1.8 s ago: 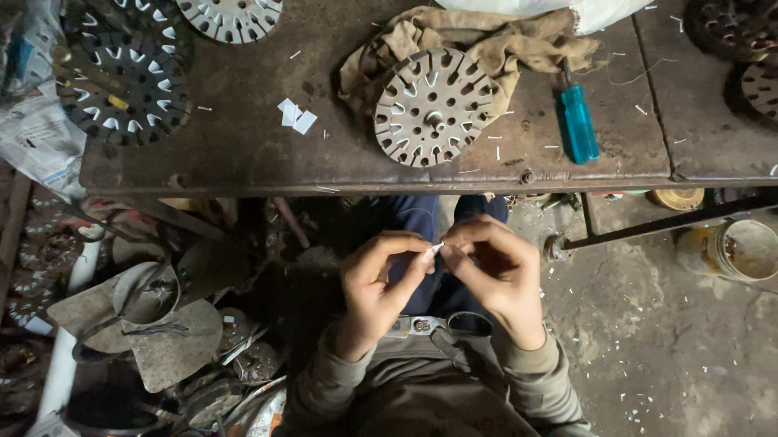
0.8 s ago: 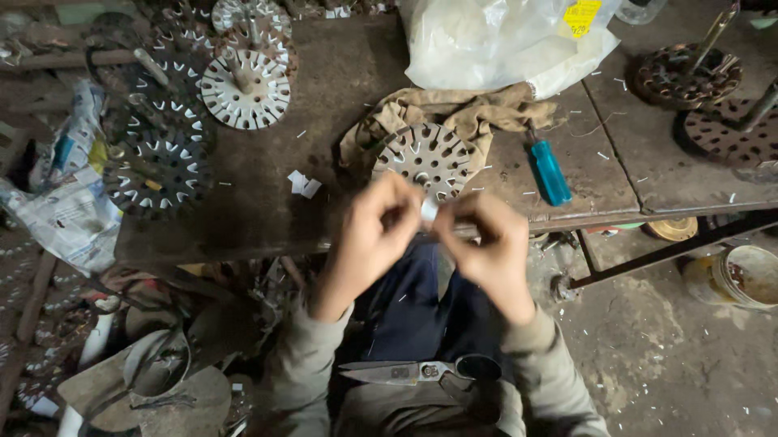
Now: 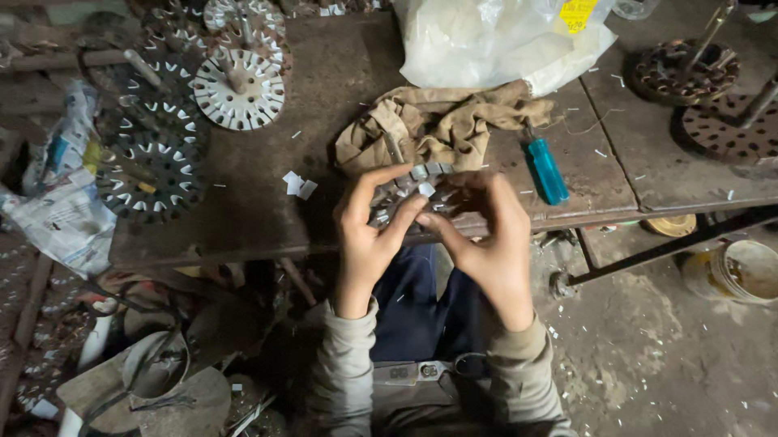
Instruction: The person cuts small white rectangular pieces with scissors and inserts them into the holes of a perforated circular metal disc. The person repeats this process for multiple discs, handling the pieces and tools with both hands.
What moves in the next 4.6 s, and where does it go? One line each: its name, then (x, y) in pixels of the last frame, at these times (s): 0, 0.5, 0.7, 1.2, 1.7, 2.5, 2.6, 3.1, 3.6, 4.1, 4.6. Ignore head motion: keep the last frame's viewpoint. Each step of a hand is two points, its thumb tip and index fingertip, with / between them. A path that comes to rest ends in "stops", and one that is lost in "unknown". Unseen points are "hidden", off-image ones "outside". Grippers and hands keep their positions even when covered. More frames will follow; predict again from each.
pale perforated metal disc with shaft: (419, 194) (411, 220) (419, 246) (429, 245) (418, 162) stops
large metal scissors: (428, 371) (428, 371) (428, 371) (428, 371) (428, 371) (431, 363) (438, 366) (381, 275) (363, 278) (367, 283) (368, 289)
small white rectangular piece: (425, 189) (421, 212) (440, 249) (456, 252) hidden hidden hidden hidden hidden hidden hidden
small white rectangular piece: (294, 187) (294, 187) (294, 187) (294, 187) (294, 187) (311, 183) (309, 191) (299, 232) (323, 247) (326, 252) (325, 254)
left hand: (417, 194)/(402, 169) (407, 226)/(387, 208) (418, 258)/(409, 231) (435, 268)/(427, 231) (374, 169)/(354, 142) (315, 182)/(310, 176) (315, 188)/(309, 183) (298, 236)/(295, 222) (325, 250)/(321, 239) (332, 254)/(328, 246) (330, 253)/(325, 246)
right hand: (422, 207)/(455, 175) (427, 218)/(448, 196) (447, 244)/(463, 226) (440, 240)/(476, 237) (430, 145)/(454, 111) (500, 410)/(473, 358) (500, 405)/(475, 369) (381, 320)/(389, 311) (350, 312)/(370, 291) (351, 308)/(371, 293) (368, 307)/(380, 300)

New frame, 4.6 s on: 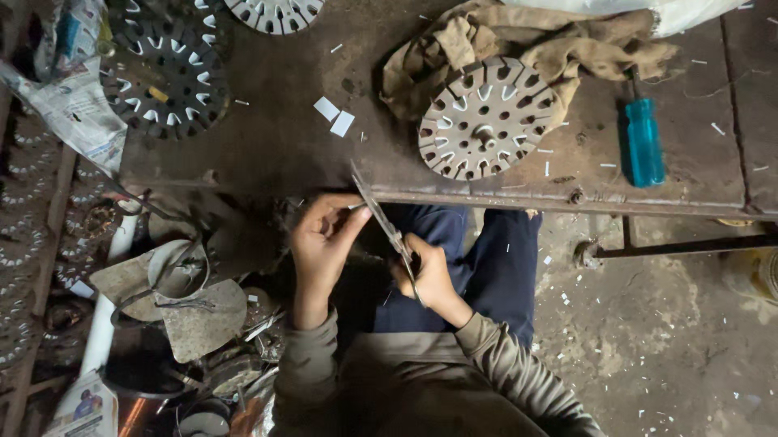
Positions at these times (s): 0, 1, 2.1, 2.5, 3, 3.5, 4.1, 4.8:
large metal scissors: (399, 243) (403, 235) (411, 248) (415, 250) (408, 237) (448, 345) stops
small white rectangular piece: (359, 206) (363, 207) (367, 183) (381, 187) (377, 188) (377, 234) (472, 269) (482, 269)
left hand: (365, 210)/(360, 200) (373, 215)/(365, 201) (372, 189)/(360, 182) (376, 191)/(367, 183) (374, 192)/(365, 183) (372, 242)/(366, 231) (464, 278)/(464, 265) (475, 270)/(459, 270)
right hand: (396, 264)/(410, 260) (394, 268)/(412, 269) (411, 276)/(410, 265) (403, 275)/(416, 267) (407, 270)/(421, 265) (501, 378)/(486, 357) (482, 281)/(481, 274) (487, 275)/(487, 271)

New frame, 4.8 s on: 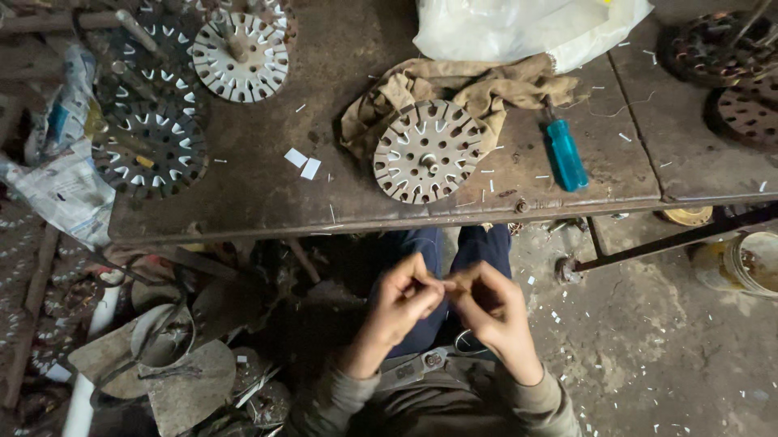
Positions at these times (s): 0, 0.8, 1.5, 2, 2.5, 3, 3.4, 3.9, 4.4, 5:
pale perforated metal disc with shaft: (428, 153) (455, 143) (404, 191) (405, 235) (410, 241) (423, 156) stops
large metal scissors: (433, 361) (433, 361) (433, 361) (433, 361) (433, 361) (433, 361) (431, 370) (438, 372) (369, 288) (371, 278)
small white rectangular piece: (311, 169) (311, 169) (311, 169) (311, 169) (311, 169) (311, 175) (312, 179) (313, 211) (316, 252) (326, 254)
left hand: (441, 287)/(426, 289) (473, 96)/(465, 101) (405, 197)/(390, 166) (401, 245)/(386, 224) (410, 262)/(399, 230) (345, 158)/(343, 148) (312, 180)/(308, 170) (317, 214)/(312, 204) (325, 258)/(316, 241) (333, 254)/(327, 251)
right hand: (449, 287)/(449, 284) (472, 139)/(481, 148) (421, 194)/(445, 163) (430, 239)/(448, 221) (434, 233)/(448, 201) (449, 187)/(495, 135) (481, 408)/(472, 376) (478, 392)/(469, 367) (367, 328)/(379, 302) (354, 320)/(376, 285)

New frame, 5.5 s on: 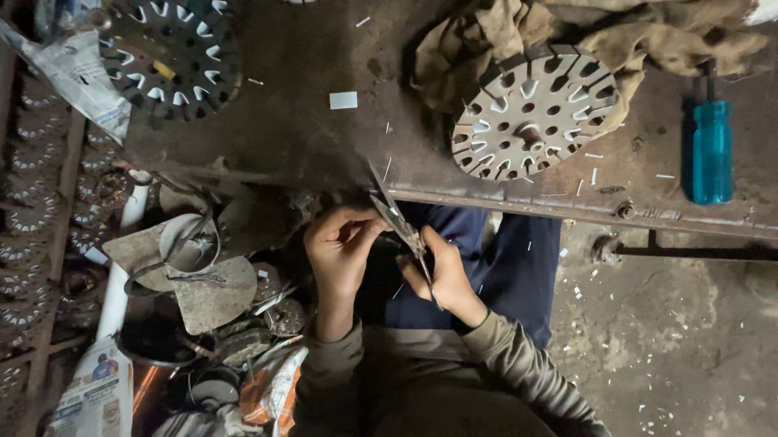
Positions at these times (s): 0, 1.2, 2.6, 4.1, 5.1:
large metal scissors: (416, 244) (429, 262) (424, 239) (470, 348) (470, 348)
small white rectangular piece: hidden (355, 217) (384, 175) (527, 319) (596, 259)
left hand: (380, 220)/(376, 215) (368, 207)/(360, 188) (379, 180)/(372, 167) (513, 303)/(509, 298) (583, 32)/(572, 20)
right hand: (400, 262)/(421, 255) (418, 282)/(430, 276) (419, 276)/(427, 268) (533, 303)/(537, 298) (609, 102)/(629, 107)

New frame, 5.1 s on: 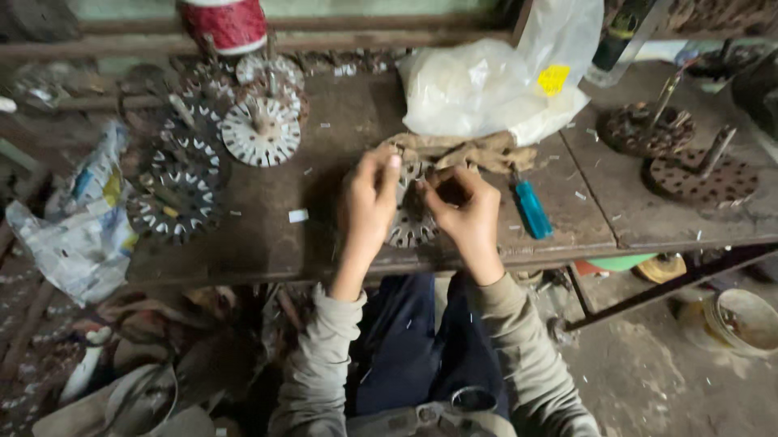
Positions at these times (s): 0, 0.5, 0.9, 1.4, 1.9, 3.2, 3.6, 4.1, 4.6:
pale perforated metal disc with shaft: (413, 206) (419, 207) (421, 216) (427, 255) (429, 262) (275, 171) (277, 162) (273, 160) (272, 157)
small white rectangular piece: (438, 248) (436, 200) (437, 226) (439, 259) (449, 267) hidden hidden hidden hidden
left hand: (395, 157)/(393, 156) (417, 193)/(419, 182) (428, 215)/(419, 189) (423, 265)/(416, 239) (423, 284)/(415, 251) (271, 146)/(252, 130) (277, 146)/(253, 132) (272, 158)/(256, 145) (271, 155)/(249, 143)
right hand: (425, 185)/(434, 185) (428, 206)/(450, 197) (439, 211)/(456, 191) (443, 262)/(455, 245) (451, 272)/(467, 255) (464, 185)/(467, 193) (465, 187)/(468, 198) (465, 183)/(468, 196) (469, 181)/(472, 196)

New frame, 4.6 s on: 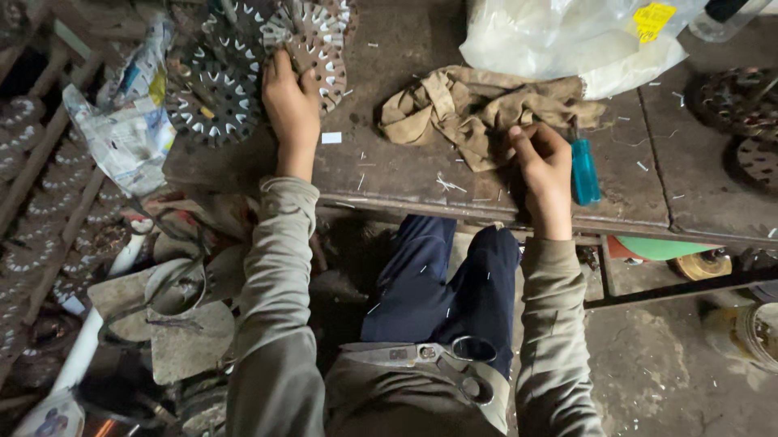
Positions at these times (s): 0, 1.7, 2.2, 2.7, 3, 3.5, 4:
pale perforated metal disc with shaft: (311, 78) (335, 77) stops
rusty perforated metal disc with shaft: (759, 161) (759, 161) outside outside (667, 182) (510, 147) (475, 104)
tan cloth rag: (483, 109) hidden (450, 78) stops
small white rectangular piece: (332, 137) (377, 141) (388, 147) (438, 163) (478, 170) (470, 168) (462, 165)
left hand: (310, 72)/(289, 55) (385, 141)/(385, 133) (386, 139)/(389, 137) (434, 162)/(443, 153) (479, 177)/(488, 157) (466, 157)/(471, 136) (436, 127)/(428, 111)

